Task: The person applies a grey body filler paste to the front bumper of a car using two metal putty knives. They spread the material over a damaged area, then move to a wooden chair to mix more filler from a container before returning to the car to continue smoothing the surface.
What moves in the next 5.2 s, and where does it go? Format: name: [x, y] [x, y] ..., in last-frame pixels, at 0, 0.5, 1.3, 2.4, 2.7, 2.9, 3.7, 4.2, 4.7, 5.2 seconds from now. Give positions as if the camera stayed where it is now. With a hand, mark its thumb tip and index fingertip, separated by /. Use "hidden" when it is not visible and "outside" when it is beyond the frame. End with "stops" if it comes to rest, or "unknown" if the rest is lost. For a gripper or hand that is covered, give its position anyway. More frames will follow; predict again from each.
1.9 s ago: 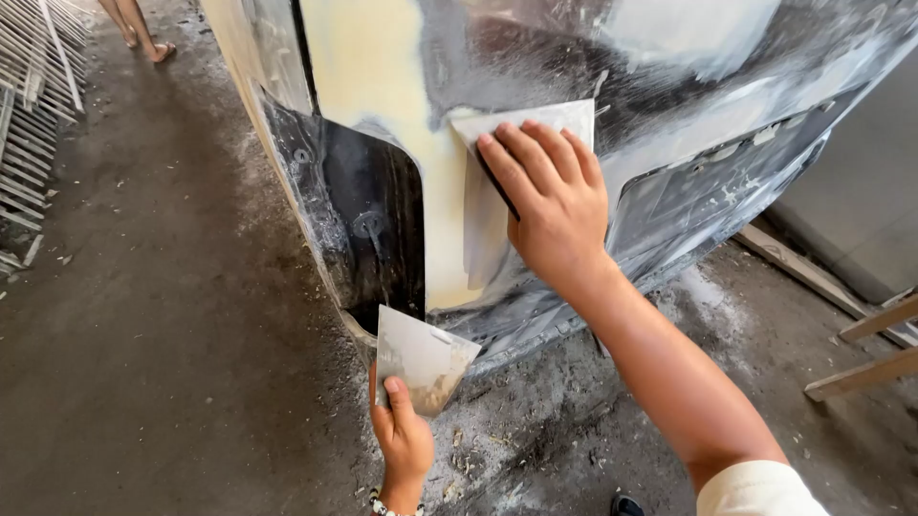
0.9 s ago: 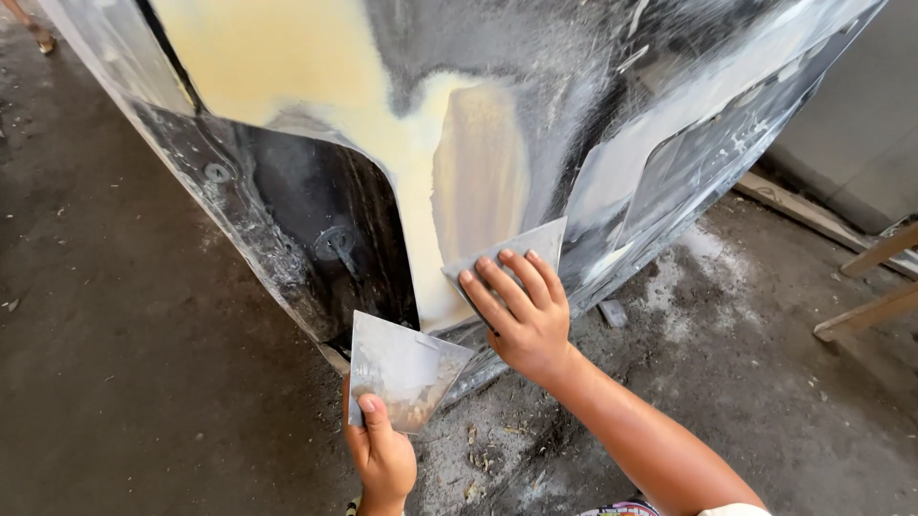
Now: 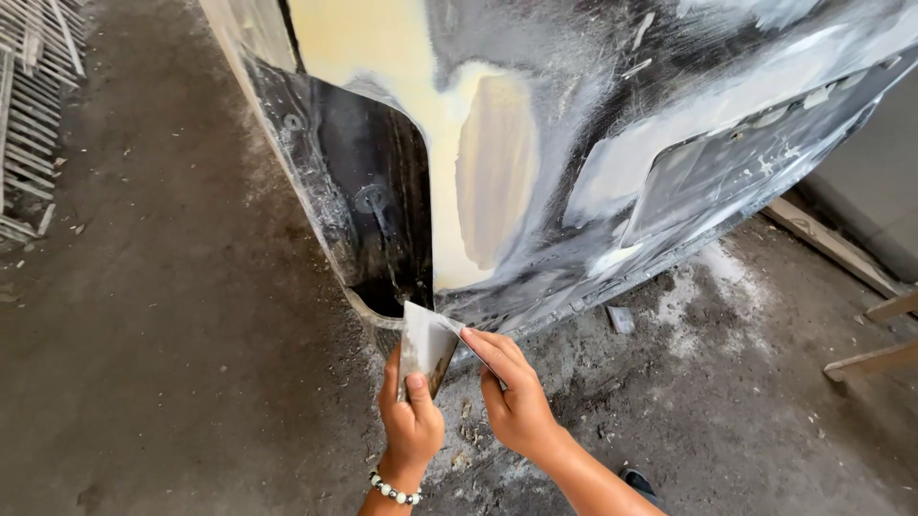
metal putty knife blade: [426, 348] [426, 349] [432, 328] [422, 320] [424, 324] [419, 329] [419, 336] [425, 326] [453, 340] [428, 346]
metal putty knife blade: [478, 351] [470, 351] [534, 176] [528, 166] [548, 116] [549, 147] [518, 280] [483, 348] [498, 307] [507, 252]
left hand: [415, 372]/[412, 335] [416, 376]/[410, 339] [417, 346]/[387, 314] [405, 339]/[383, 309] [406, 343]/[381, 312] [402, 347]/[377, 315] [397, 355]/[372, 321] [410, 353]/[387, 328] [441, 367]/[433, 334] [415, 371]/[399, 340]
right hand: [486, 369]/[464, 331] [482, 372]/[458, 332] [533, 216]/[498, 164] [520, 194]/[494, 146] [543, 154]/[502, 90] [529, 190]/[493, 129] [507, 316]/[480, 279] [491, 368]/[474, 324] [514, 335]/[496, 282] [506, 286]/[469, 238]

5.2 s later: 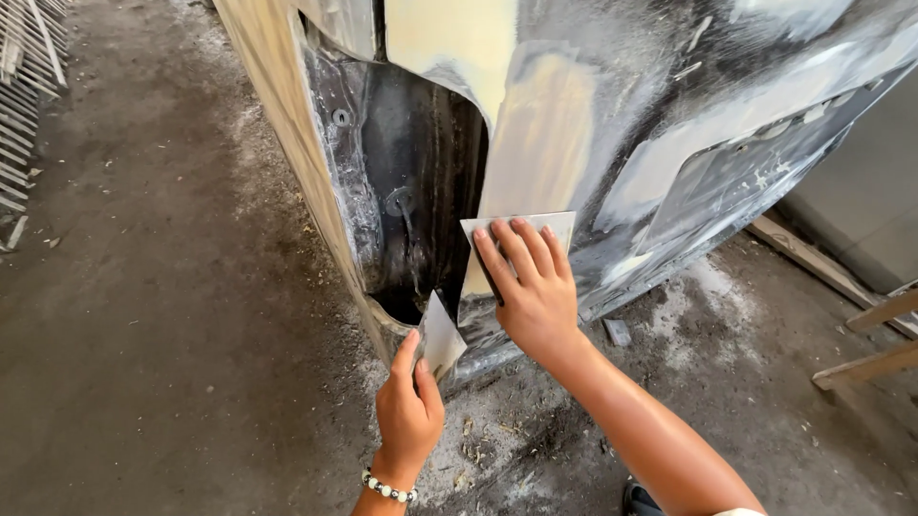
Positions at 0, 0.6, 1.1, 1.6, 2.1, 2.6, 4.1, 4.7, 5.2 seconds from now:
metal putty knife blade: [438, 338] [437, 335] [429, 337] [433, 342] [433, 346] [428, 336] [437, 354] [445, 354] [447, 359]
metal putty knife blade: [516, 245] [509, 300] [525, 286] [518, 299] [507, 350] [506, 392] [514, 308] [519, 312] [526, 307]
left hand: [425, 363]/[410, 332] [422, 359]/[406, 327] [415, 360]/[395, 329] [418, 362]/[399, 330] [406, 351]/[396, 322] [409, 358]/[395, 330] [422, 376]/[406, 345] [431, 376]/[415, 344] [430, 381]/[414, 349]
right hand: [514, 279]/[481, 231] [496, 329]/[475, 301] [515, 319]/[500, 289] [507, 328]/[484, 296] [519, 366]/[510, 326] [521, 389]/[512, 358] [515, 336]/[492, 307] [518, 348]/[494, 313] [513, 329]/[495, 308]

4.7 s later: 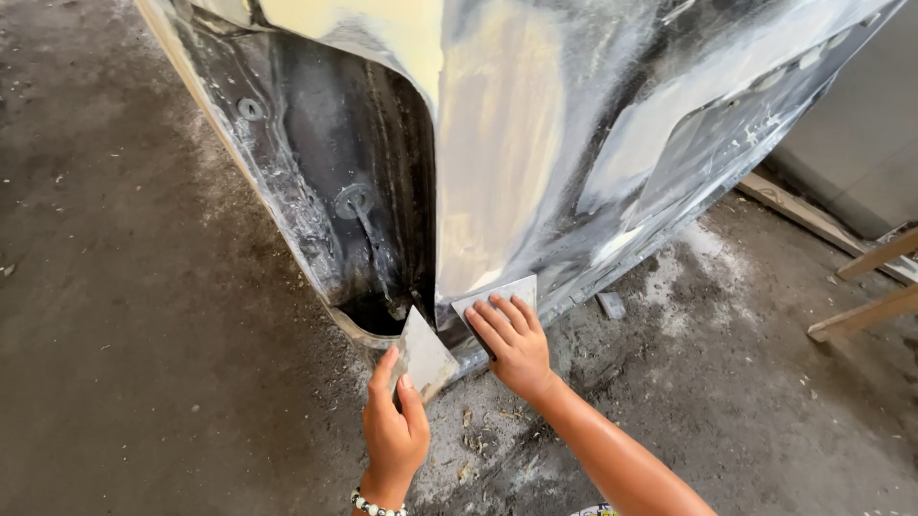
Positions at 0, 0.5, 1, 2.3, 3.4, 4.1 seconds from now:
metal putty knife blade: [422, 357] [424, 362] [421, 365] [409, 361] [389, 366] [419, 374]
metal putty knife blade: [496, 307] [504, 300] [514, 284] [476, 315] [459, 313] [482, 430]
left hand: [408, 381]/[389, 349] [407, 386]/[388, 355] [405, 389]/[385, 360] [394, 384]/[373, 354] [374, 389]/[352, 360] [385, 373]/[376, 343]
right hand: [498, 344]/[471, 310] [493, 324]/[472, 304] [501, 313]/[477, 295] [478, 352]/[449, 320] [456, 349]/[426, 320] [491, 409]/[469, 380]

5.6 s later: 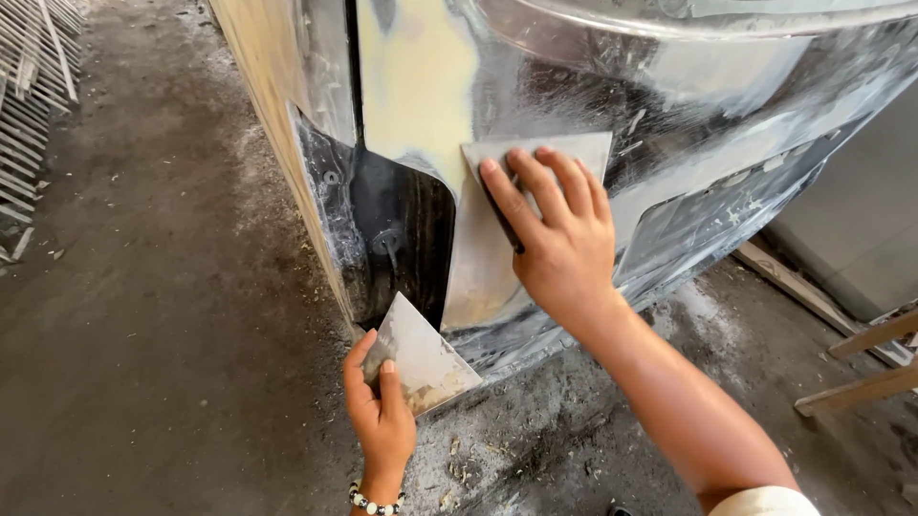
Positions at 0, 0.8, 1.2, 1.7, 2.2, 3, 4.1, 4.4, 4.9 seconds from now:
metal putty knife blade: [416, 358] [415, 364] [417, 367] [438, 371] [447, 362] [434, 426] [413, 412] [409, 398] [444, 368]
metal putty knife blade: [536, 173] [514, 294] [493, 344] [510, 383] [490, 455] [485, 365] [470, 288] [496, 366] [549, 377]
left hand: [387, 365]/[376, 334] [388, 369]/[377, 340] [390, 373]/[381, 345] [413, 374]/[404, 348] [415, 362]/[405, 334] [403, 417]/[402, 395] [381, 405]/[373, 383] [378, 396]/[369, 375] [415, 364]/[408, 346]
right hand: [527, 208]/[488, 160] [507, 333]/[479, 290] [489, 373]/[468, 344] [524, 398]/[519, 360] [501, 459]/[481, 426] [503, 365]/[492, 356] [478, 323]/[439, 293] [514, 365]/[497, 341] [570, 377]/[551, 361]

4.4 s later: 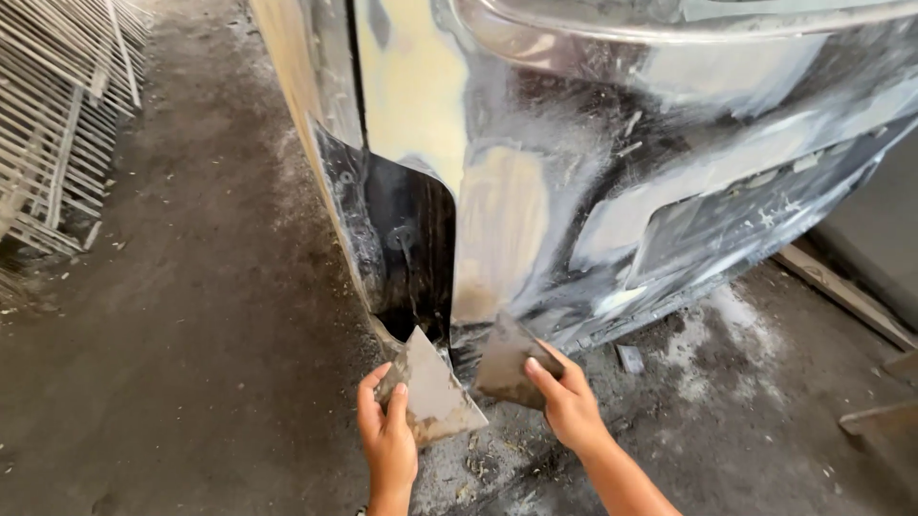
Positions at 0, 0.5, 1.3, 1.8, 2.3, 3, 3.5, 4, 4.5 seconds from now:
metal putty knife blade: [429, 391] [462, 364] [703, 334] [791, 302] [879, 327] outside outside outside outside
metal putty knife blade: [514, 364] [567, 378] [771, 375] [813, 362] [916, 402] outside outside outside outside
left hand: [399, 387]/[391, 367] [435, 358]/[429, 341] [676, 327]/[661, 308] [767, 299]/[747, 283] [865, 334]/[834, 321] outside outside outside outside
right hand: [531, 364]/[516, 340] [587, 379]/[570, 363] [819, 373]/[797, 370] [858, 339]/[844, 345] outside/[892, 366] outside outside outside outside

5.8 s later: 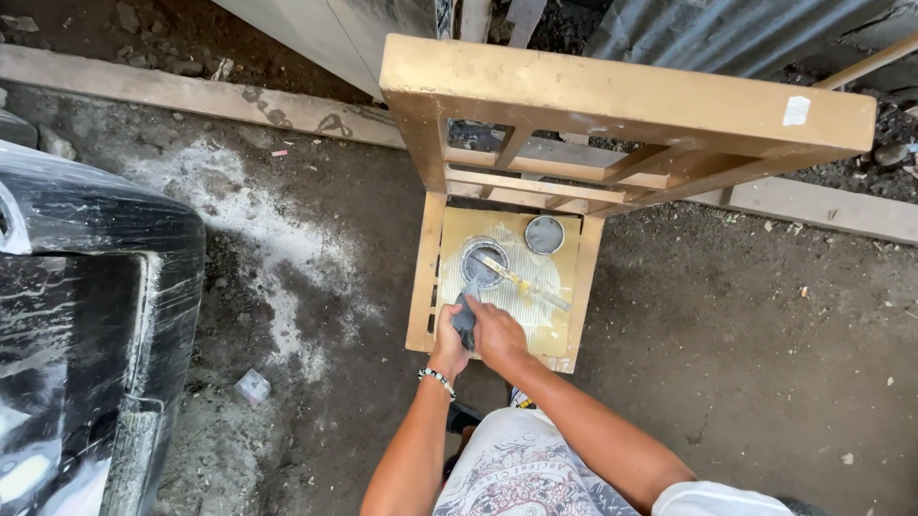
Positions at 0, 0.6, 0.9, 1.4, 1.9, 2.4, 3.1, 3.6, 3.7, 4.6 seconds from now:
metal putty knife blade: [462, 318] [455, 324] [448, 326] [446, 320] [449, 320] [448, 316] [455, 315] [453, 322] [442, 324] [420, 342]
metal putty knife blade: [472, 305] [497, 308] [495, 308] [499, 319] [460, 301] [458, 297] [467, 298] [490, 298] [487, 304] [496, 307]
left hand: [455, 304]/[475, 307] [447, 310]/[463, 301] [438, 315]/[456, 302] [432, 310]/[458, 298] [433, 305]/[462, 291] [433, 300]/[453, 296] [445, 305]/[454, 305] [435, 315]/[455, 295] [422, 315]/[449, 292] [390, 315]/[436, 307]
right hand: [480, 324]/[470, 296] [499, 296]/[505, 286] [503, 296]/[503, 297] [504, 308]/[503, 300] [477, 347]/[460, 318] [470, 335]/[456, 304] [474, 319]/[469, 291] [494, 294]/[494, 290] [490, 294]/[491, 291] [497, 306]/[499, 299]

